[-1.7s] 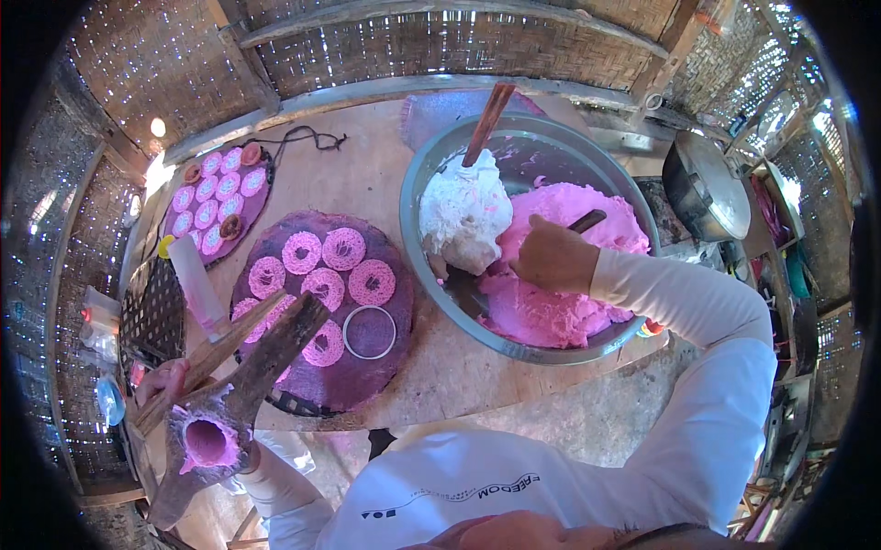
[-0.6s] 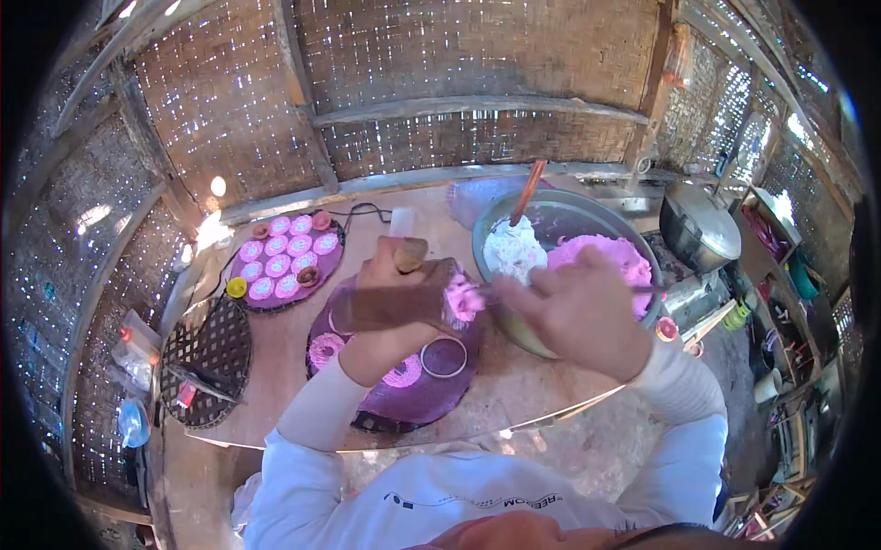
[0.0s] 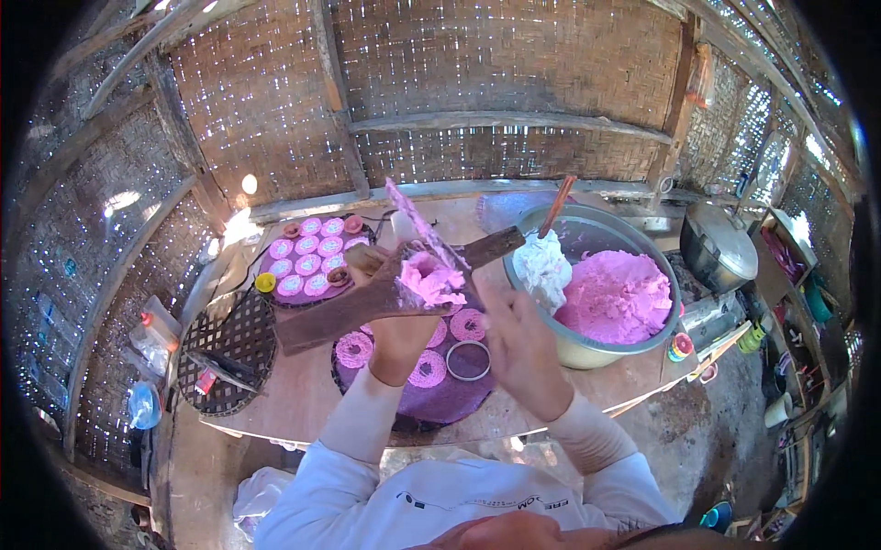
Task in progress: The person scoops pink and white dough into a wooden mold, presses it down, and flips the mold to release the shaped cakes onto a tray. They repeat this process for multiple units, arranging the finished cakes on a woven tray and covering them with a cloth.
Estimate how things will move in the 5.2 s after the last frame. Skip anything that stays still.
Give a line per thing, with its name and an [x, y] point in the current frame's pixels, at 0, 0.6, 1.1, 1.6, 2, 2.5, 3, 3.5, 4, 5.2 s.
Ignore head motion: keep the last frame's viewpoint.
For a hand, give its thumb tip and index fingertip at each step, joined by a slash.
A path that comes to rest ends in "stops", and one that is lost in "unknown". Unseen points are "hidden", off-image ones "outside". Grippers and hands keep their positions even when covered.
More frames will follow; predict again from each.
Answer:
brown wooden press mold with brass barrel: [417, 282] [398, 281] [404, 282] [423, 290] [422, 271] [356, 229] [390, 262] [411, 335] [446, 370] [491, 320]
light wooden plunger with white piston: [366, 257] [349, 263] [359, 258] [387, 254] [402, 234] [447, 258] [519, 328] [526, 304] [476, 352] [520, 313]
dark-handled knife for pink dough: [447, 256] [464, 307] [469, 315] [479, 292] [524, 305] [646, 306] [634, 311] stops
left hand: [405, 269]/[405, 259] [412, 265]/[392, 258] [413, 263]/[390, 247] [425, 262]/[402, 250] [425, 275]/[421, 244] [391, 232]/[389, 217] [405, 275]/[415, 264] [434, 352]/[424, 322] [474, 407]/[465, 367] [391, 432]/[393, 422]
right hand: [490, 325]/[478, 278] [507, 354]/[497, 325] [495, 355]/[488, 326] [508, 313]/[485, 284] [579, 337]/[554, 306] [617, 302]/[621, 306] [562, 305]/[489, 312] [503, 358]/[534, 272] [469, 408]/[489, 327] [533, 351]/[508, 367]

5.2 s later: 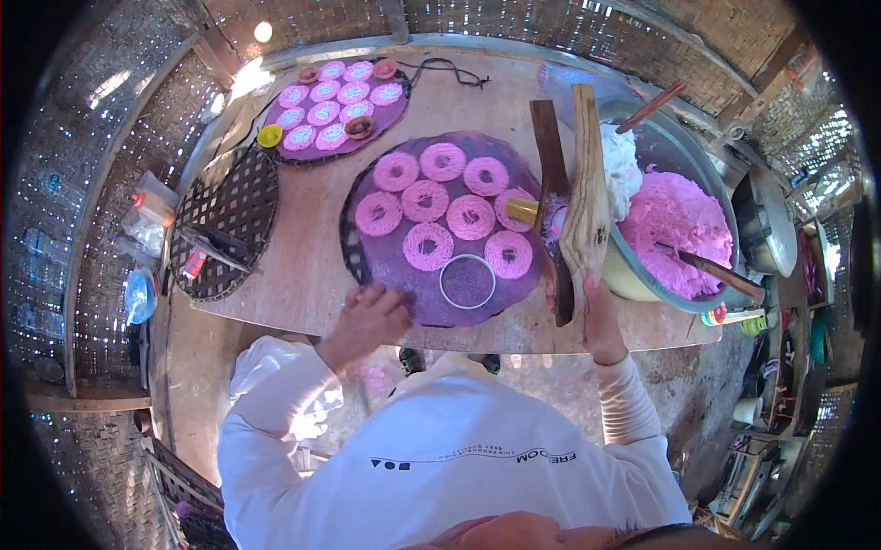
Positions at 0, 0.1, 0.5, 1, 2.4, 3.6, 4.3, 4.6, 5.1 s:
brown wooden press mold with brass barrel: [549, 217] [533, 221] [412, 231] [398, 257] [380, 266] [277, 268] [273, 287] [296, 311] [420, 277]
light wooden plunger with white piston: [586, 220] [570, 224] [450, 223] [422, 235] [406, 256] [257, 245] [255, 262] [295, 253] [497, 241]
white shaping ring: [467, 282] [467, 282] [467, 282] [467, 282] [467, 282] [436, 280] [381, 263] stops
left hand: [401, 327]/[404, 315] [382, 310]/[383, 299] [301, 161]/[334, 119] [299, 184]/[322, 183] [302, 205]/[310, 221] [299, 257]/[284, 242] [287, 269]/[264, 254] [360, 249]/[347, 210] [435, 300]/[445, 261]
right hand: [592, 272]/[555, 280] [578, 277]/[545, 283] [507, 265]/[481, 278] [476, 236]/[475, 287] [452, 267]/[497, 293] [428, 305]/[426, 230] [393, 266]/[381, 203] [395, 139]/[372, 117] [459, 222]/[473, 138]

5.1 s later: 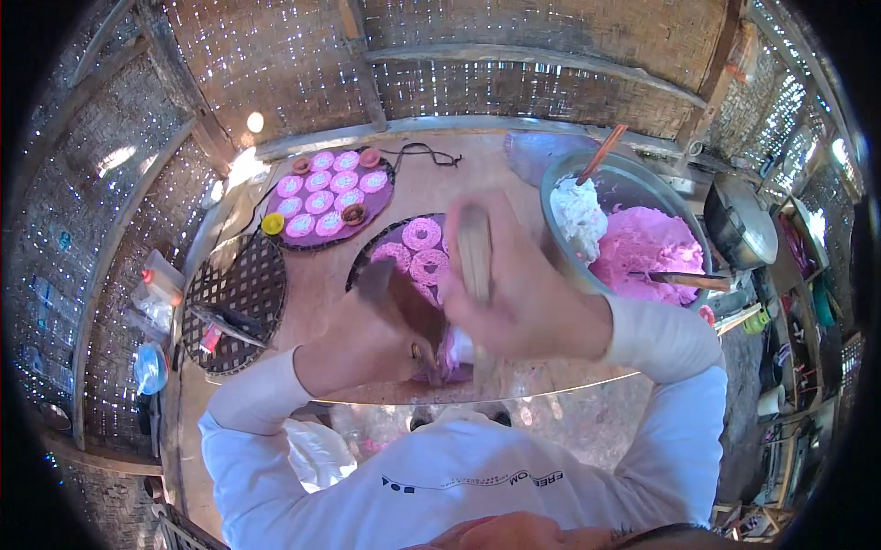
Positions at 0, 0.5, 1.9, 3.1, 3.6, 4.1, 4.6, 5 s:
brown wooden press mold with brass barrel: [424, 330] [464, 333] [405, 311] [461, 241] [451, 234] [442, 224] [369, 213] [323, 244]
light wooden plunger with white piston: [476, 286] [672, 271] [418, 257] [439, 190] [432, 179] [389, 196] [406, 189] [440, 258]
dark-handled knife for pink dough: [677, 279] hidden [655, 248] [624, 276] [566, 281] [549, 273] [681, 264] [682, 270]
left hand: [438, 347]/[443, 315] [475, 365]/[482, 341] [406, 286]/[372, 266] [514, 245]/[502, 217] [459, 225]/[456, 199] [460, 205]/[442, 191] [411, 193]/[401, 163] [348, 241]/[337, 191]
right hand: [448, 277]/[450, 218] [752, 221]/[753, 212] [628, 272]/[634, 273] [639, 280]/[620, 290] [546, 299]/[549, 272] [551, 296]/[555, 282] [691, 286]/[690, 283] [663, 257]/[663, 257]

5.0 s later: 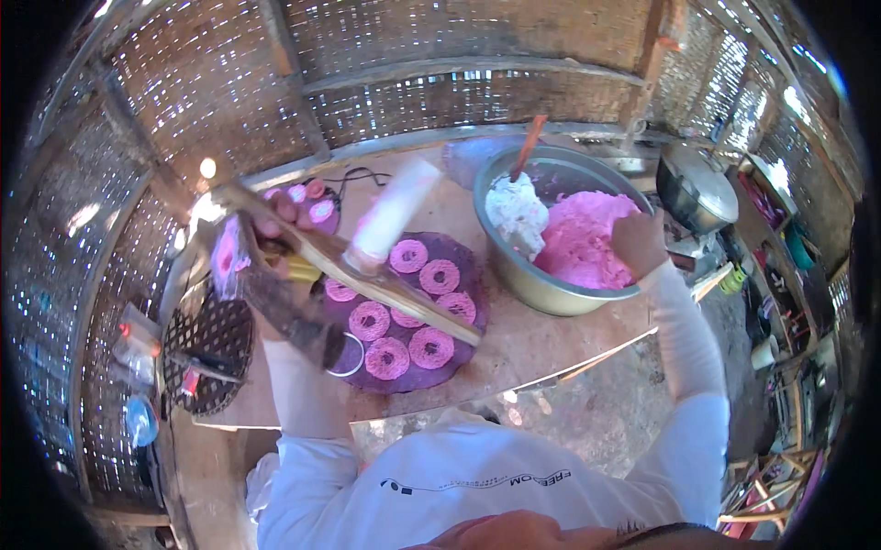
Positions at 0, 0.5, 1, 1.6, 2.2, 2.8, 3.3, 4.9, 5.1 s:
brown wooden press mold with brass barrel: [256, 275] [268, 297] [288, 357] [346, 374] [285, 330] [291, 339] [307, 333] [245, 339] [235, 367]
light wooden plunger with white piston: [358, 272] [433, 291] [377, 284] [357, 346] [323, 298] [326, 320] [340, 312] [231, 311] [226, 341]
dark-handled knife for pink dough: [622, 243] [642, 253] stops
left hand: [274, 269]/[263, 228] [299, 301]/[295, 274] [344, 375]/[320, 349] [397, 395]/[379, 372] [202, 294]/[231, 249] [229, 300]/[240, 299] [249, 302]/[260, 306] [262, 343]/[246, 321] [258, 373]/[250, 360]
right hand: [602, 235]/[603, 235] [461, 264]/[403, 280] [372, 346]/[366, 250] [377, 391]/[358, 323] [366, 290]/[367, 327] [372, 312]/[385, 348] [374, 305]/[405, 334] [358, 373]/[333, 326] [359, 377]/[334, 321]

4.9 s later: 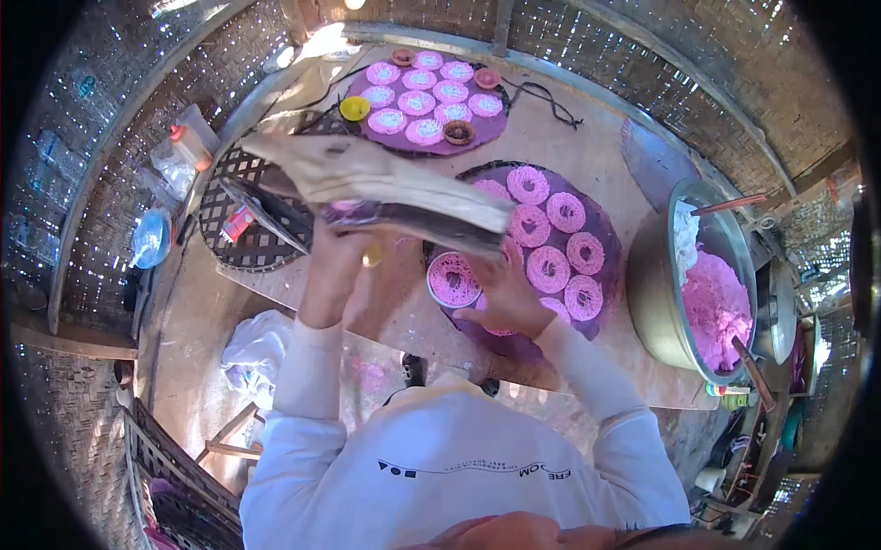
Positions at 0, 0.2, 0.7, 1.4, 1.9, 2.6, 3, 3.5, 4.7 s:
brown wooden press mold with brass barrel: [374, 224] [327, 245] [323, 281] [347, 262] stops
light wooden plunger with white piston: [365, 173] [326, 203] [352, 268] [383, 244] stops
white shaping ring: [454, 279] [455, 278] [464, 232] [396, 193] stops
dark wooden press mold with red barrel: [255, 217] [255, 217] [255, 217] [255, 217] [255, 227] [460, 242] [459, 262] [451, 269] [460, 284]
black wooden plunger with white piston: [282, 210] [282, 210] [282, 210] [282, 210] [282, 210] [490, 215] [487, 246] [476, 254] [486, 238]
left hand: [382, 231]/[372, 192] [345, 255]/[342, 235] [344, 311]/[343, 284] [283, 236]/[267, 218] [258, 232]/[241, 216] [487, 265]/[488, 207] [365, 149]/[399, 172] [372, 179]/[383, 204] [516, 273]/[524, 233]
right hand: [461, 307]/[467, 245] [459, 311]/[467, 238] [461, 267]/[483, 192] [397, 215]/[400, 178] [390, 270]/[400, 223] [525, 286]/[513, 303] [528, 252]/[517, 298] [505, 257]/[530, 297] [590, 196]/[608, 173]

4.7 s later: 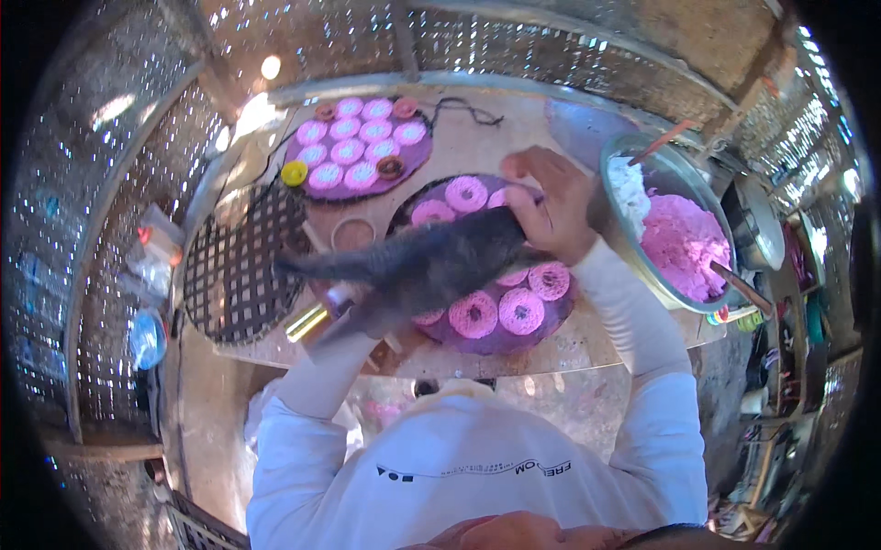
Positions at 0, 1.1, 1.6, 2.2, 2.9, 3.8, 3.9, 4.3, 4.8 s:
reddish-handled knife for white dough: [658, 143] [658, 143] [689, 176] [670, 197] [699, 231] [676, 195] [666, 210] [677, 214] [620, 227]
dark wooden press mold with red barrel: [410, 297] [675, 275] [618, 229] [617, 204] [588, 178] [572, 128] [587, 132] [600, 153] [591, 144]
black wooden plunger with white piston: [427, 253] [552, 154] [508, 174] [498, 173] [539, 136] [503, 93] [517, 93] [544, 101] [518, 105]
left hand: [463, 274]/[460, 238] [507, 192]/[496, 173] [467, 205]/[471, 185] [464, 206]/[469, 182] [554, 154]/[532, 135] [475, 80]/[526, 103] [504, 93]/[539, 111] [561, 145]/[540, 112] [499, 112]/[523, 111]
right hand: [498, 186]/[512, 160] [593, 157]/[585, 154] [653, 172]/[660, 176] [658, 193]/[657, 193] [698, 247]/[695, 234] [677, 244]/[679, 228] [672, 241]/[674, 226] [657, 225]/[657, 203] [624, 256]/[626, 236]

